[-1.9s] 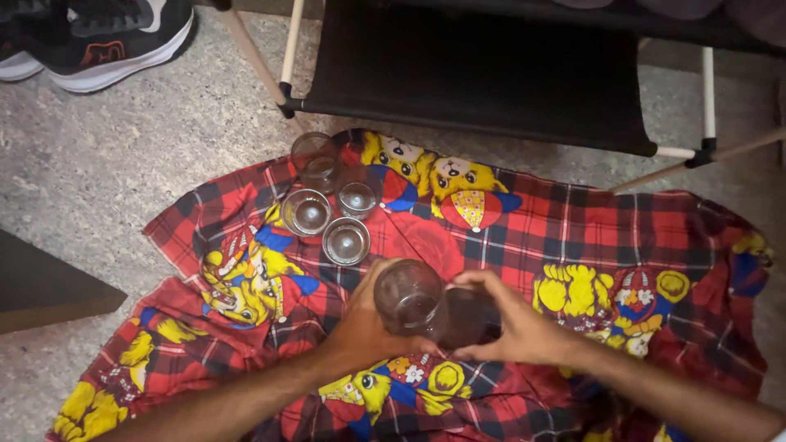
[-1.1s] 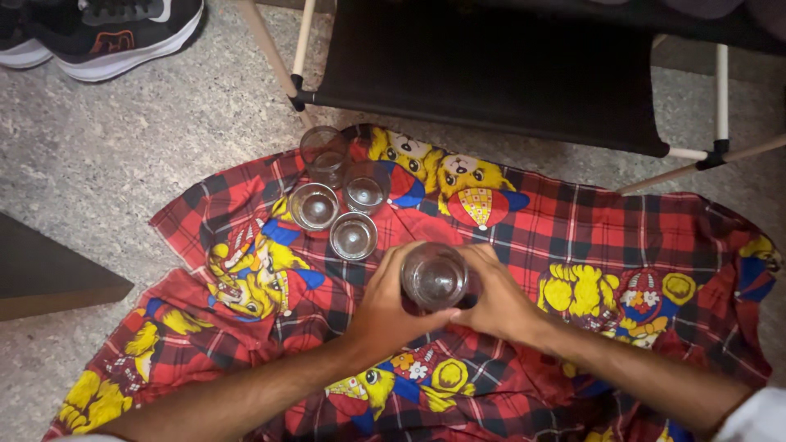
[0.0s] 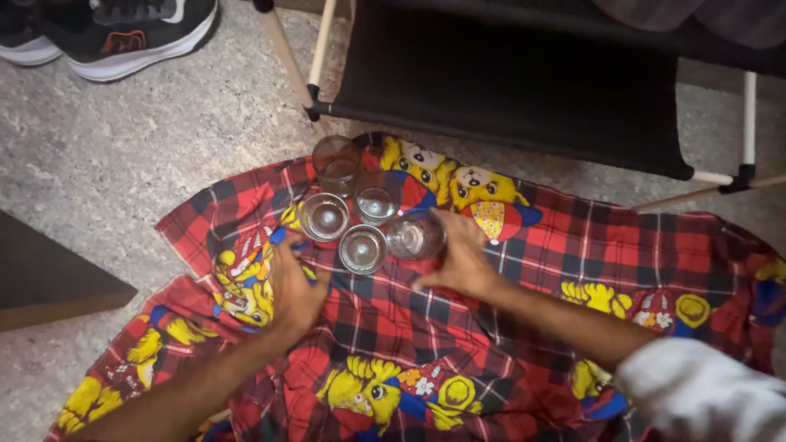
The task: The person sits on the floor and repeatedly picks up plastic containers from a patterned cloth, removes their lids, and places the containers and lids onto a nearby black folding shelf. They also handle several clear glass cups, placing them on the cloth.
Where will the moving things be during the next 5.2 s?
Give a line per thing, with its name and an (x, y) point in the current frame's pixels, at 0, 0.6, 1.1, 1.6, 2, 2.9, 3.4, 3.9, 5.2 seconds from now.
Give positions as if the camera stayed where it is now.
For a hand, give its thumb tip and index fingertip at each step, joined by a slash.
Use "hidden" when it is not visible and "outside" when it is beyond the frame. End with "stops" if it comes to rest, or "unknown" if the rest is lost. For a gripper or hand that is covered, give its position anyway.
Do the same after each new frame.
clear glass jar: hidden hidden (531, 187) (463, 356) (420, 338) (378, 332) (321, 267) stops
dark round jar lid: hidden hidden (600, 192) (495, 345) (473, 349) hidden hidden hidden hidden
left hand: (325, 271)/(299, 239) (374, 353)/(375, 343) (434, 356)/(427, 300) (461, 392)/(461, 328) (433, 377)/(429, 301) (390, 360)/(366, 295) (348, 281)/(301, 248) (348, 288)/(299, 248) (354, 368)/(333, 336)
right hand: (416, 289)/(432, 209) (486, 41)/(517, 15) (570, 233)/(616, 184) (484, 378)/(484, 318) (468, 388)/(464, 318) (432, 370)/(417, 304) (466, 347)/(456, 303) (468, 338)/(456, 294) (654, 177)/(698, 165)

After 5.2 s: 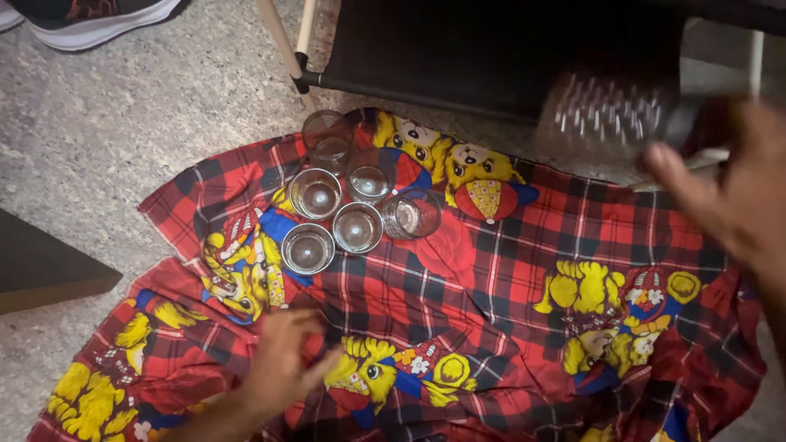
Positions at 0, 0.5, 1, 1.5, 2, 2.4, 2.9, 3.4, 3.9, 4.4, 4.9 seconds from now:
clear glass jar: (608, 117) (437, 346) (396, 312) (398, 313) (370, 292) (358, 278) (353, 286) stops
clear glass jar: hidden hidden hidden hidden hidden hidden hidden hidden (481, 299) (464, 296) (470, 286)
dark round jar lid: (694, 126) (472, 331) (482, 304) hidden hidden hidden hidden hidden hidden hidden hidden
dark round jar lid: hidden hidden hidden hidden hidden hidden hidden hidden (517, 291) (502, 292) (503, 271)
left hand: (344, 353)/(322, 321) (438, 388)/(430, 314) (409, 365)/(417, 305) (422, 351)/(392, 286) (377, 320)/(343, 274) (372, 302)/(333, 272) (379, 351)/(359, 333) (448, 306)/(455, 270) (488, 343)/(479, 238) (450, 329)/(469, 252) (471, 327)/(459, 251)
right hand: (649, 155)/(693, 142) (457, 355)/(461, 311) (486, 347)/(470, 278) (421, 346)/(412, 283) (388, 300)/(377, 255) (378, 293)/(378, 252) (432, 168)/(439, 140) (438, 19)/outside (512, 284)/(520, 268) (493, 326)/(502, 268) (492, 286)/(491, 247)

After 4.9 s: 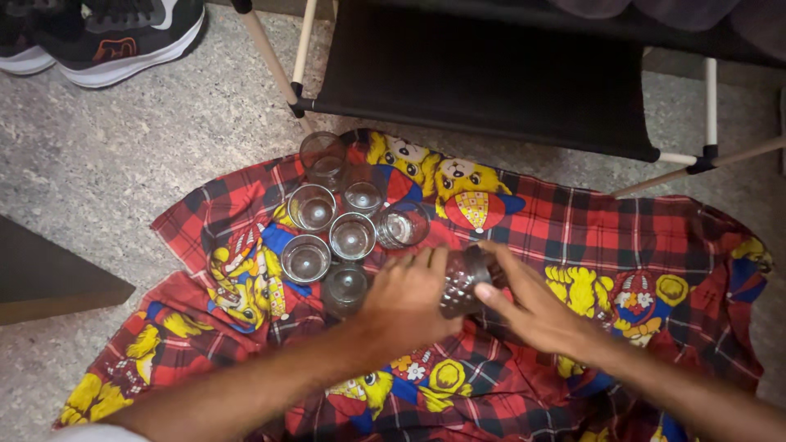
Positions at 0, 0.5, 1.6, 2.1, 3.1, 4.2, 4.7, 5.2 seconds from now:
clear glass jar: (454, 285) (468, 312) (445, 297) (399, 273) stops
dark round jar lid: (486, 271) (502, 291) hidden hidden hidden hidden hidden hidden
translucent plastic container: hidden hidden hidden hidden hidden (694, 280) (613, 328) (643, 268)
teal plastic lid: hidden hidden hidden hidden hidden (613, 262) (593, 332) (498, 324)
left hand: (457, 325)/(445, 254) (477, 358)/(489, 305) (448, 345)/(432, 246) (266, 208)/(260, 211) (260, 215)/(263, 221) (518, 272)/(578, 210) (534, 335)/(540, 301) (567, 304)/(559, 227)
right hand: (475, 285)/(475, 251) (512, 322)/(495, 257) (439, 332)/(436, 268) (402, 302)/(408, 247) (454, 286)/(455, 260) (661, 260)/(598, 240) (570, 348)/(582, 297) (508, 351)/(516, 292)

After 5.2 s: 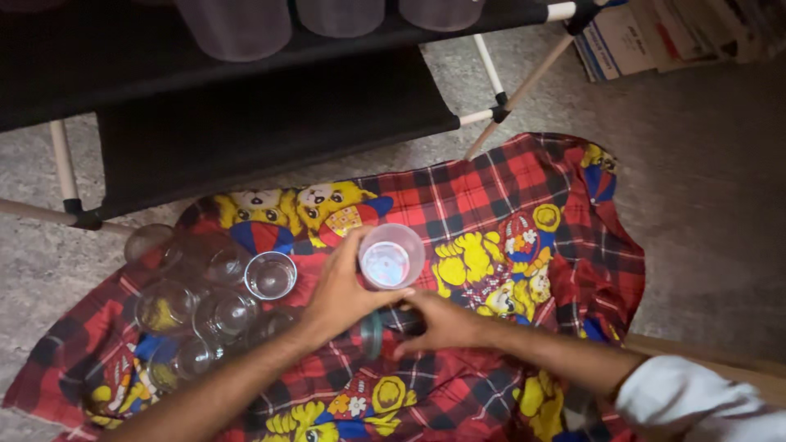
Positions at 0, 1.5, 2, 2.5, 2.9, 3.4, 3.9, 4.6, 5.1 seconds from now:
translucent plastic container: (391, 258) (443, 253) (443, 253) (443, 253) (443, 253) (443, 253) (443, 253) (475, 230) (476, 217)
teal plastic lid: (372, 336) (397, 338) stops
translucent plastic container: (441, 12) outside (407, 256) (386, 288) (373, 338) (356, 296) (472, 246) (517, 235) (527, 228)
teal plastic lid: hidden outside (448, 229) (410, 267) (417, 313) (395, 279) (377, 251) stops
left hand: (409, 292)/(377, 228) (404, 285)/(386, 227) (435, 337)/(385, 224) (395, 330)/(392, 279) (372, 368)/(399, 344) (364, 347)/(363, 262) (440, 290)/(417, 211) (471, 240)/(474, 207) (465, 207)/(465, 205)
right hand: (398, 352)/(387, 294) (467, 17)/outside (426, 264)/(439, 200) (393, 292)/(397, 246) (427, 355)/(388, 284) (407, 333)/(385, 247) (477, 283)/(484, 208) (507, 257)/(531, 218) (518, 251)/(542, 208)

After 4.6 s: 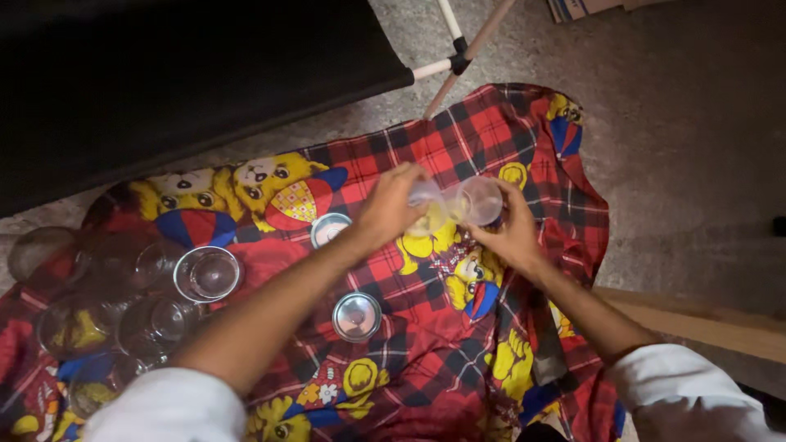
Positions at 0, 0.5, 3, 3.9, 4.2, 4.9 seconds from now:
translucent plastic container: (425, 206) (426, 191) (420, 189) stops
translucent plastic container: hidden hidden outside (357, 280) (359, 260) (369, 260)
blue plastic lid: hidden hidden outside (380, 276) (364, 234) (361, 239)
left hand: (428, 211)/(428, 175) (419, 176)/(419, 173) (333, 243)/(312, 198) (330, 337)/(325, 283) (353, 297)/(319, 254) (367, 301)/(332, 254)
right hand: (467, 226)/(491, 181) (478, 218)/(501, 170) outside (374, 280)/(368, 245) (363, 230)/(350, 221) (349, 234)/(354, 235)

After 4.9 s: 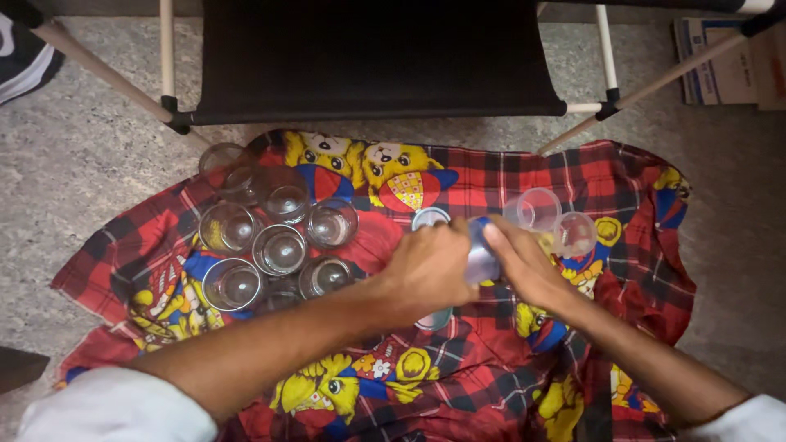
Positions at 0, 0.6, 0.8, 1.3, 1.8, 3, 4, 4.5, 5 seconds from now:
translucent plastic container: (479, 255) (491, 252) (501, 257) (502, 235) (476, 202) (597, 178) (582, 192) stops
blue plastic lid: (484, 233) (511, 236) (521, 240) (502, 201) hidden hidden hidden hidden hidden
left hand: (474, 289)/(453, 238) (486, 294)/(467, 246) (491, 297)/(474, 249) (510, 280)/(475, 221) (489, 262)/(469, 184) (505, 274)/(480, 195) (496, 257)/(466, 197) (486, 234)/(455, 183) (474, 235)/(444, 183)
right hand: (487, 223)/(479, 228) (516, 232)/(516, 256) (526, 241)/(525, 261) (507, 206)/(500, 195) (471, 245)/(477, 201) (581, 210)/(595, 157) (595, 186)/(596, 174) (606, 155)/(611, 141) outside

